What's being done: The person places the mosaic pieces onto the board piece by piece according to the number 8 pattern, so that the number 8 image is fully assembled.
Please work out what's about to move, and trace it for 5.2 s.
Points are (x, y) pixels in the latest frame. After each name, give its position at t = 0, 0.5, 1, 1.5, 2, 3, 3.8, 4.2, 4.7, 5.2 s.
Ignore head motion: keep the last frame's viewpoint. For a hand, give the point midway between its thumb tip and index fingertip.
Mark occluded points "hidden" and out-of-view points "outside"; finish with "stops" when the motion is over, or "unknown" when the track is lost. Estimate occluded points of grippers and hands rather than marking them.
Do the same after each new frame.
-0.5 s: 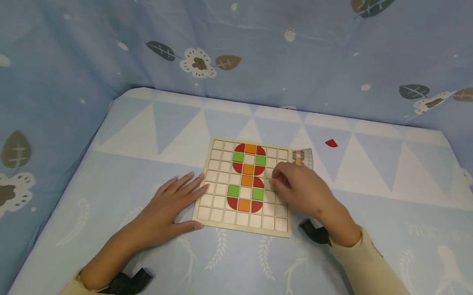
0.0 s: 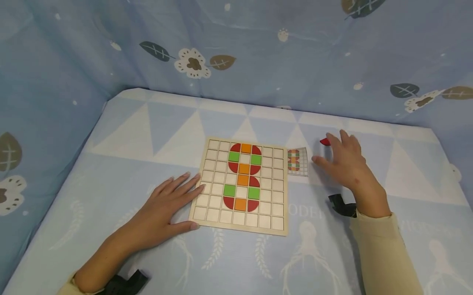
red quarter-circle mosaic piece: (325, 142) (318, 147) (312, 154) (315, 160) (314, 160) (314, 159) (309, 158) (311, 158) (311, 159) (308, 155)
right hand: (319, 146) (310, 157) (311, 156) (315, 162) (312, 166) (314, 165) (308, 161) (308, 161) (307, 162) (306, 154)

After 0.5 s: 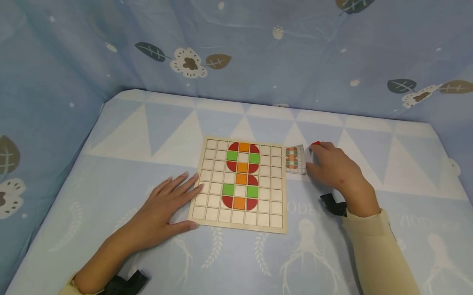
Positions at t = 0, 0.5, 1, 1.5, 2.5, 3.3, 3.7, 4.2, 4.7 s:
red quarter-circle mosaic piece: (316, 144) (310, 151) (313, 157) (312, 158) (312, 156) (307, 155) (309, 156) (309, 156) (306, 153)

